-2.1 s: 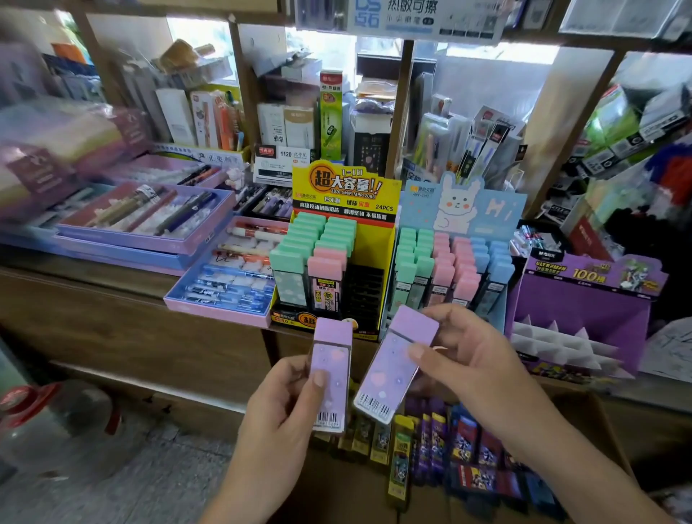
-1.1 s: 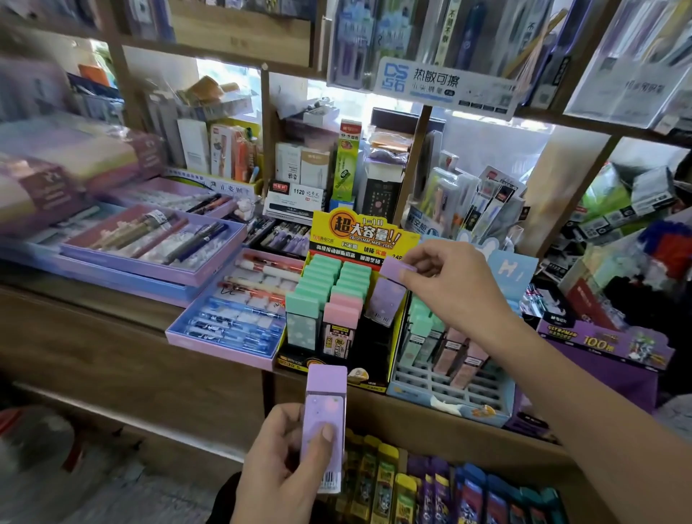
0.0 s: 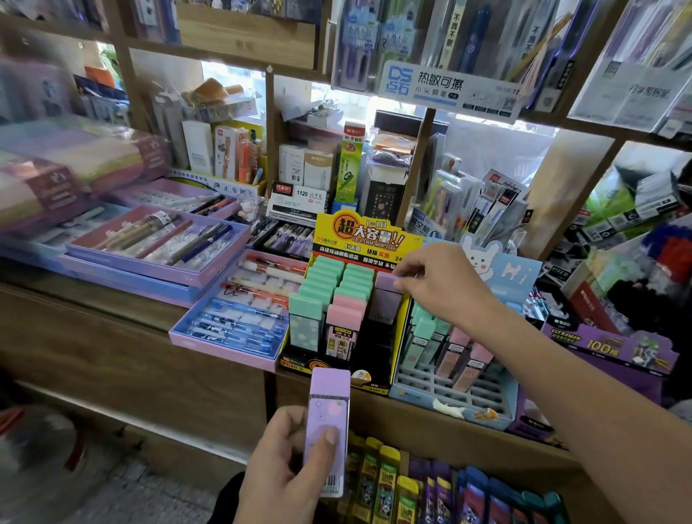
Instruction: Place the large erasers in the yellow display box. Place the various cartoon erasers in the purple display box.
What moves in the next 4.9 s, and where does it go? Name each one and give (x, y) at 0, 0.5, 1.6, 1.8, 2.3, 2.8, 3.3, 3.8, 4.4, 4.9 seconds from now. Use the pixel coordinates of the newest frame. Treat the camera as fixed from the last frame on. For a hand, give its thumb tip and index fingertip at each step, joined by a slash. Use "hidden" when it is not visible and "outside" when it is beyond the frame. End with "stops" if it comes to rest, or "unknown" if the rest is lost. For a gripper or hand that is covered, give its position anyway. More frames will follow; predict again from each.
large lilac eraser: (328, 431) (328, 431) (361, 365) (377, 327) (408, 277) (398, 282) (391, 299) (392, 307) stops
left hand: (338, 436)/(333, 426) (337, 434)/(329, 424) (369, 368)/(368, 355) (384, 329)/(374, 327) (407, 263)/(394, 272) (392, 278)/(388, 268) (384, 279)/(393, 275) (390, 282)/(390, 277) (387, 286)/(389, 282) (382, 284)/(389, 285)
right hand: (393, 280)/(393, 275) (398, 276)/(389, 276) (479, 497)/(473, 483) outside/(487, 514) (485, 519)/(485, 505) (482, 518)/(481, 501) (484, 521)/(484, 507) (484, 520)/(483, 504) stops

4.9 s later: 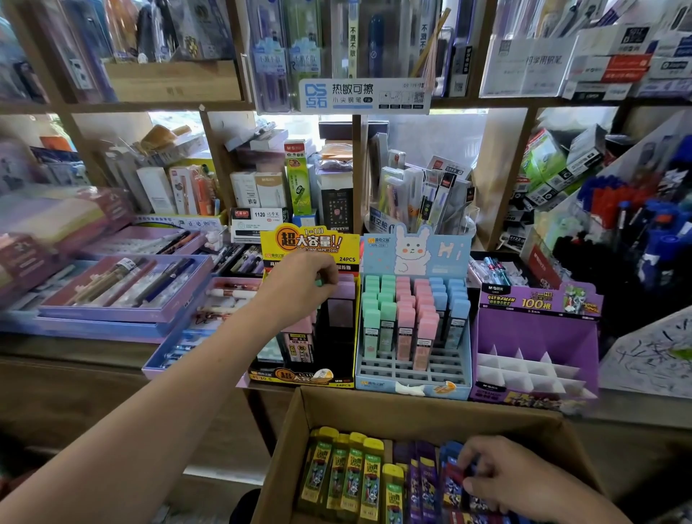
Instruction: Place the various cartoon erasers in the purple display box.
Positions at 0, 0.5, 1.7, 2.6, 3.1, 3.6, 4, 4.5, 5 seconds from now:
bunch of blue cartoon erasers: (458, 491) (458, 491) (470, 502) (478, 510) (473, 523) outside outside outside outside
left hand: (329, 285)/(334, 285) (337, 288)/(341, 288) outside/(455, 508) (469, 522)/(475, 496) outside/(480, 515) outside outside/(464, 503) outside/(460, 505) outside/(452, 503)
right hand: (461, 487)/(459, 470) (462, 486)/(459, 472) (491, 513)/(486, 469) (482, 519)/(478, 493) outside/(484, 505) outside/(461, 513) outside/(465, 511) outside/(465, 509) outside/(459, 501)

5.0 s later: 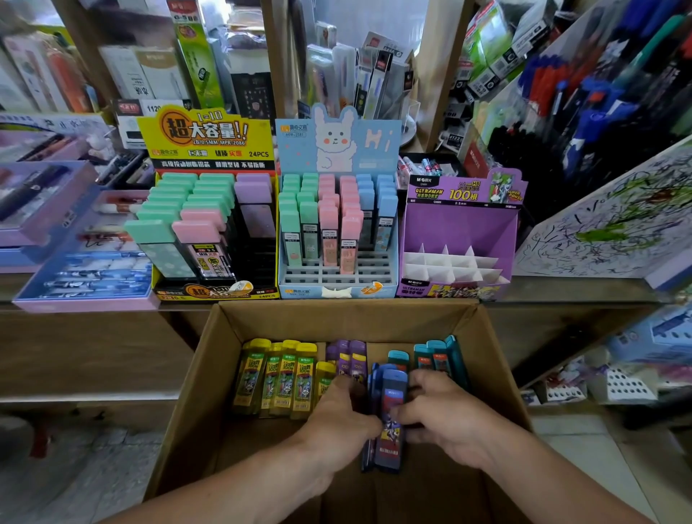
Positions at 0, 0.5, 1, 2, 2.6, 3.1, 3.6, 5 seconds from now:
bunch of blue cartoon erasers: (386, 418) (373, 389) (348, 382) (301, 344) (303, 348) (302, 348) (303, 348) (295, 349)
blue cartoon eraser: hidden (389, 392) (375, 379) (430, 254) (428, 217) (418, 230) (417, 230) (413, 225)
left hand: (384, 425)/(376, 388) (380, 370)/(375, 361) (368, 372)/(370, 360) (321, 333)/(330, 329) (326, 341)/(332, 333) (326, 339)/(334, 333) (327, 340)/(332, 333) (322, 323)/(334, 327)
right hand: (390, 418)/(384, 385) (385, 387)/(370, 361) (372, 368)/(364, 347) (444, 254)/(444, 243) (441, 216)/(435, 205) (424, 231)/(423, 234) (421, 231)/(432, 260) (327, 326)/(338, 334)

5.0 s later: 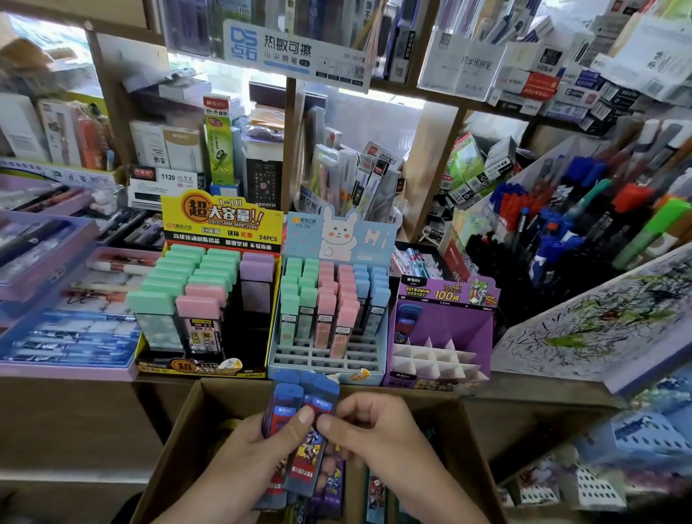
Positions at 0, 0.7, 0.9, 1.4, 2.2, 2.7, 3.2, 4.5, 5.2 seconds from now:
blue cartoon eraser: (310, 443) (440, 323) (425, 321) (408, 326) (408, 329) (408, 329) (408, 329) hidden hidden
blue cartoon eraser: hidden hidden hidden hidden hidden (314, 435) (390, 374) (407, 325) (408, 327)
left hand: (312, 414)/(322, 417) (308, 419)/(307, 413) (305, 421)/(304, 412) (304, 418)/(305, 412) (309, 427)/(309, 417) (321, 426)/(331, 418) (302, 414)/(309, 421) (308, 418)/(308, 419) (296, 404)/(309, 440)
right hand: (317, 417)/(326, 426) (443, 331)/(442, 321) (429, 326)/(427, 319) (410, 326)/(411, 343) (398, 357)/(397, 359) (319, 416)/(323, 429) (396, 378)/(393, 371) (412, 332)/(411, 343) (363, 382)/(362, 389)

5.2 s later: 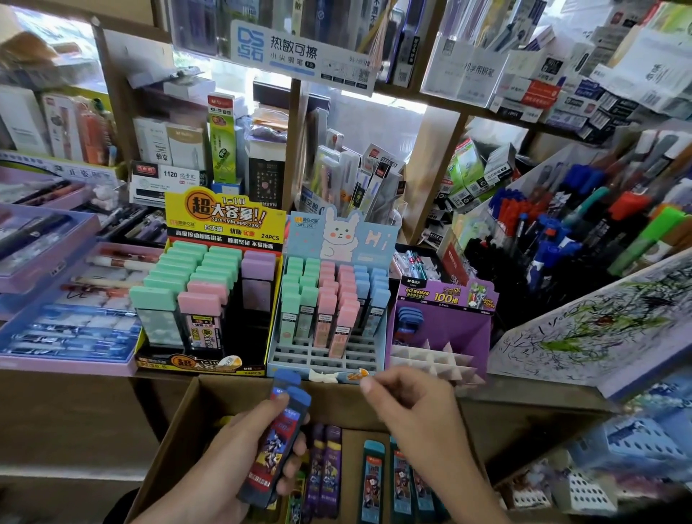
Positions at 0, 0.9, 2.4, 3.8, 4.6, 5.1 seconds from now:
blue cartoon eraser: hidden (323, 439) (405, 335) (406, 335) hidden hidden
blue cartoon eraser: hidden hidden hidden (305, 437) (431, 328) (410, 334)
blue cartoon eraser: hidden hidden hidden (283, 432) (271, 442) (273, 442)
left hand: (295, 402)/(308, 438) (304, 409)/(306, 404) (295, 415)/(306, 422) (315, 440)/(323, 422) (291, 414)/(305, 424) (289, 418)/(304, 423)
right hand: (362, 381)/(362, 388) (318, 419)/(328, 424) (406, 340)/(410, 342) (316, 414)/(318, 425) (443, 331)/(437, 322) (417, 338)/(417, 335)

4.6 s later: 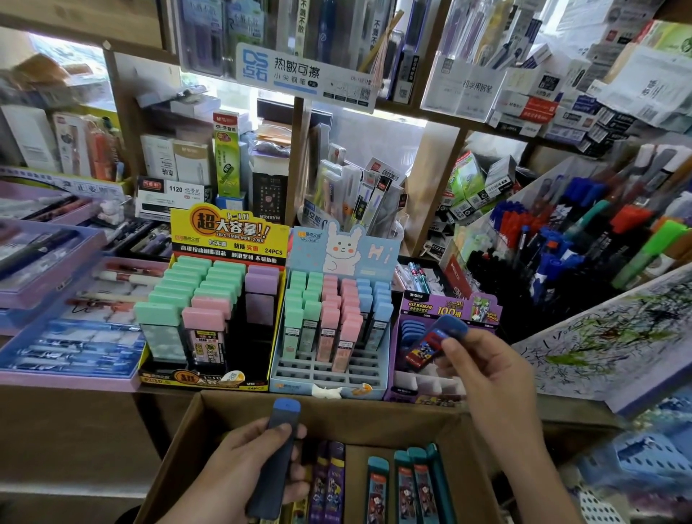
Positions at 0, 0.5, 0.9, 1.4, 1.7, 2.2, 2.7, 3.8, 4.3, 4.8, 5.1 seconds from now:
blue cartoon eraser: (434, 342) (413, 348) (409, 351) (411, 356) (411, 356) (411, 356) hidden hidden hidden hidden hidden
blue cartoon eraser: (274, 459) (275, 460) (278, 459) (282, 455) (297, 449) (366, 385) (415, 344) (406, 354) stops
bunch of teal cartoon erasers: (409, 489) (409, 489) (409, 489) (409, 489) (409, 489) (409, 489) (409, 489) (409, 489) (412, 505) (406, 505) (403, 504)
left hand: (293, 430)/(308, 441) (292, 434)/(306, 440) (294, 438)/(308, 439) (284, 412)/(315, 427) (314, 431)/(326, 420) (380, 375)/(376, 371) (421, 340)/(424, 337) (407, 354)/(406, 340) (364, 466)/(367, 447) outside/(376, 497) outside/(362, 484)
right hand: (446, 346)/(440, 337) (420, 353)/(419, 349) (412, 362)/(414, 365) (423, 403)/(424, 403) (386, 465)/(384, 461) (383, 477)/(385, 468) (391, 486)/(386, 471) (391, 487)/(386, 471) (426, 466)/(414, 446) (428, 504)/(407, 480) (422, 513)/(404, 492)

